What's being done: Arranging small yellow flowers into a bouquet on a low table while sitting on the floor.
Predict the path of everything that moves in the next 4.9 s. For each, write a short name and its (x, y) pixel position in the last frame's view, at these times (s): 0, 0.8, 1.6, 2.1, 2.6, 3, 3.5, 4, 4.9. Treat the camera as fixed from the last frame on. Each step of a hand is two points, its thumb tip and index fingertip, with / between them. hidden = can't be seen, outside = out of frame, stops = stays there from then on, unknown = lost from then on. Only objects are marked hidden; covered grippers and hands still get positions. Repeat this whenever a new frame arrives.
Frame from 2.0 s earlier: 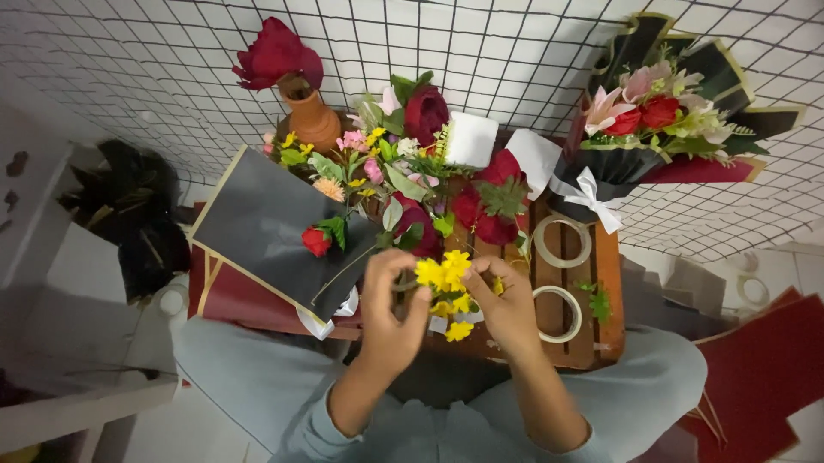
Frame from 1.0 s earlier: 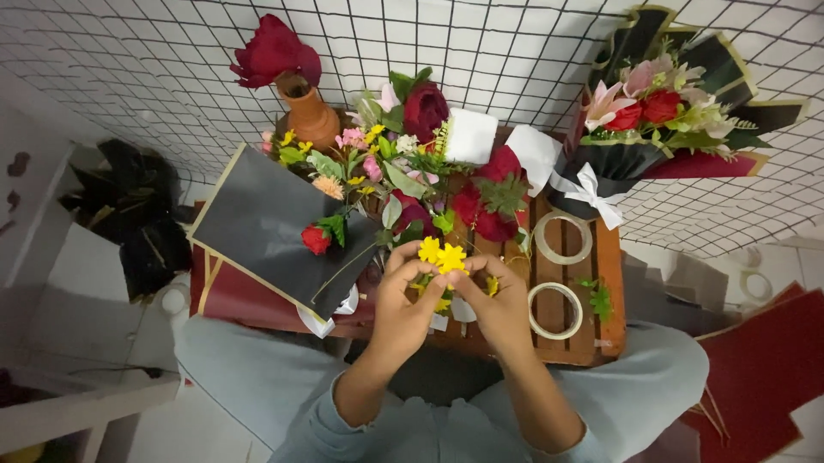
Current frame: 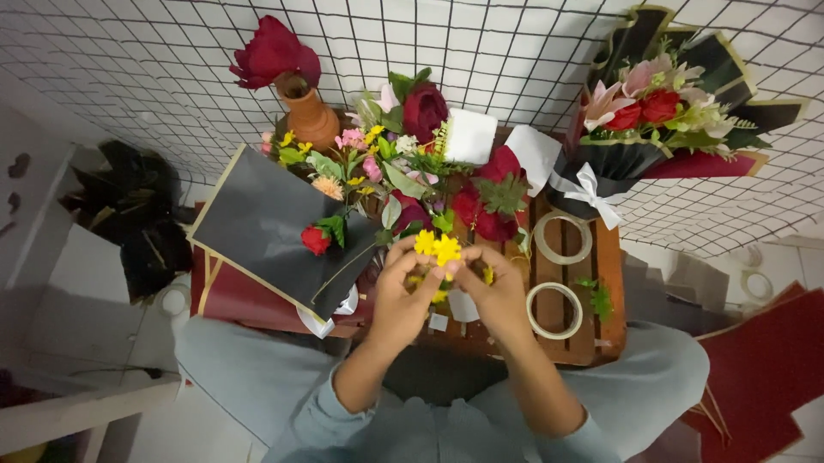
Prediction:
sprig of small yellow flowers: (442, 261) (445, 221) (450, 198) (453, 214) (451, 192) (453, 189) (447, 203) (442, 216) (441, 217)
left hand: (442, 265)/(439, 271) (447, 217)/(443, 230) (449, 198)/(448, 205) (450, 210)/(447, 223) (449, 190)/(444, 196) (448, 182)/(449, 190) (440, 198)/(444, 203) (440, 215)/(437, 220) (444, 221)/(435, 226)
right hand: (449, 264)/(454, 262) (465, 219)/(460, 226) (457, 205)/(462, 206) (470, 212)/(464, 216) (458, 192)/(460, 194) (470, 181)/(465, 188) (464, 200)/(460, 208) (453, 217)/(455, 214) (464, 215)/(460, 221)

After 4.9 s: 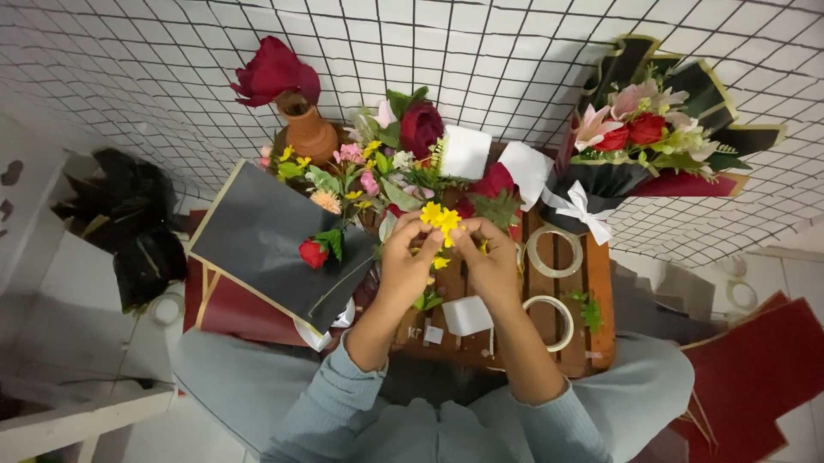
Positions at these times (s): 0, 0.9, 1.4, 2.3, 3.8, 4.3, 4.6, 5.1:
right hand: (465, 229)/(461, 235) (459, 232)/(452, 236) (447, 243)/(452, 238) (452, 240)/(452, 238) (467, 222)/(467, 224) (446, 232)/(455, 222) (451, 229)/(455, 227) (459, 226)/(456, 230)

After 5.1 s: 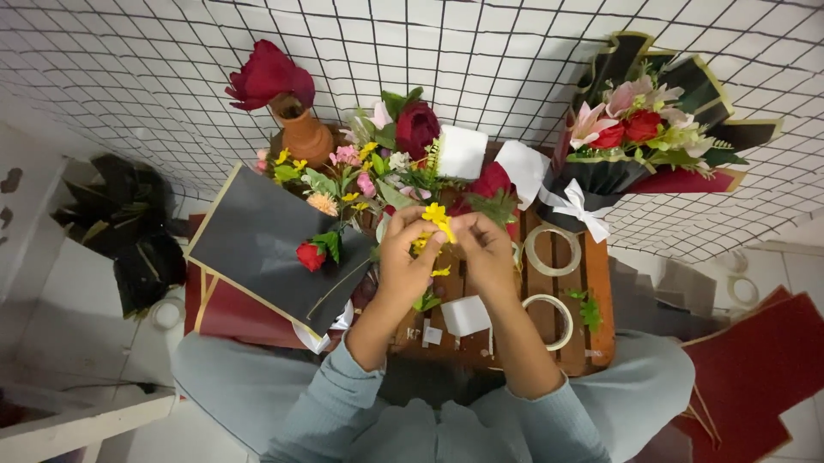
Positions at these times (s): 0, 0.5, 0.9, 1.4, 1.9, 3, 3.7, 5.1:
sprig of small yellow flowers: (439, 231) (441, 236) (443, 236) (447, 239) (445, 237) (453, 248) (443, 223) (442, 231)
left hand: (441, 229)/(439, 233) (451, 248)/(450, 252) (440, 225)/(440, 226) (442, 227)/(443, 229) (440, 224)/(443, 227) (443, 264)/(448, 229) (417, 230)/(428, 221) (432, 232)/(436, 228)
right hand: (456, 224)/(454, 229) (452, 225)/(450, 230) (456, 221)/(452, 226) (461, 219)/(454, 226) (450, 226)/(451, 224) (487, 200)/(475, 211) (442, 234)/(453, 212) (461, 226)/(453, 237)

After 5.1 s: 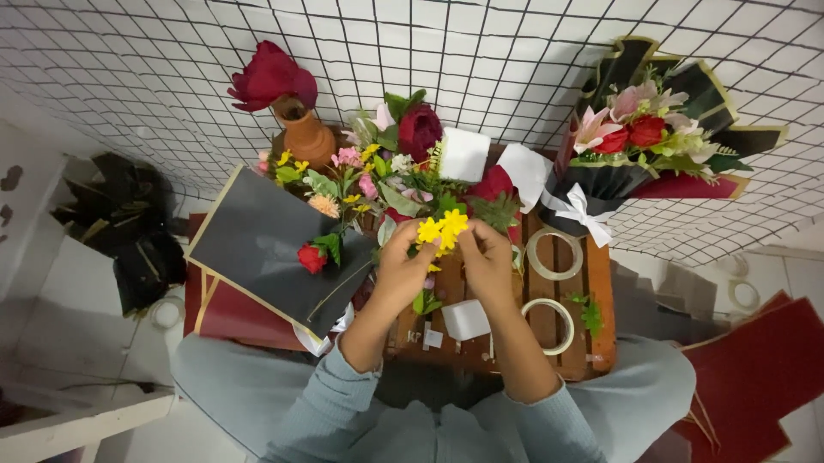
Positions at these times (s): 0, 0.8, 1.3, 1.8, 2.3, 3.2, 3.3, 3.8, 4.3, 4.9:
right hand: (462, 229)/(454, 240) (437, 229)/(447, 230) (458, 219)/(450, 235) (442, 229)/(446, 229) (445, 224)/(448, 225) (459, 217)/(457, 212) (458, 219)/(456, 210) (442, 226)/(457, 209) (449, 222)/(457, 210) (456, 219)/(457, 211)

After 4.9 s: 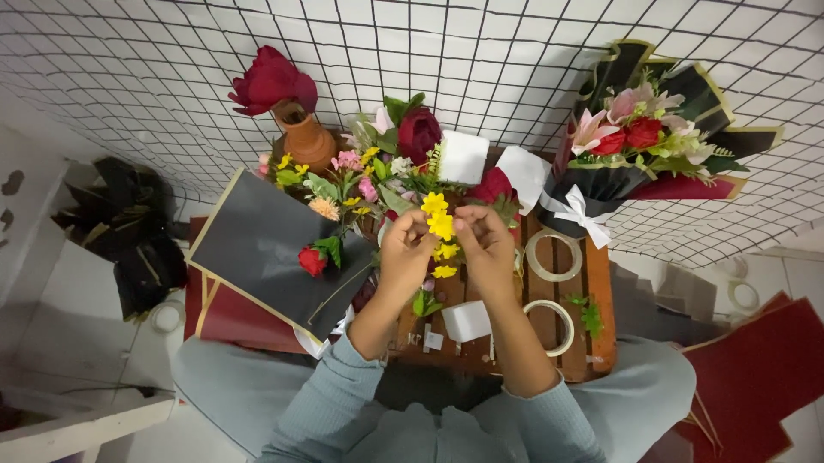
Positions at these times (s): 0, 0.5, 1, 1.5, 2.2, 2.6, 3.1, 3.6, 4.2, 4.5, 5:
right hand: (455, 220)/(456, 213) (445, 227)/(456, 212) (442, 243)/(451, 223) (463, 223)/(456, 229) (459, 225)/(455, 229) (463, 223)/(455, 231) (462, 223)/(455, 232) (452, 234)/(451, 228) stops

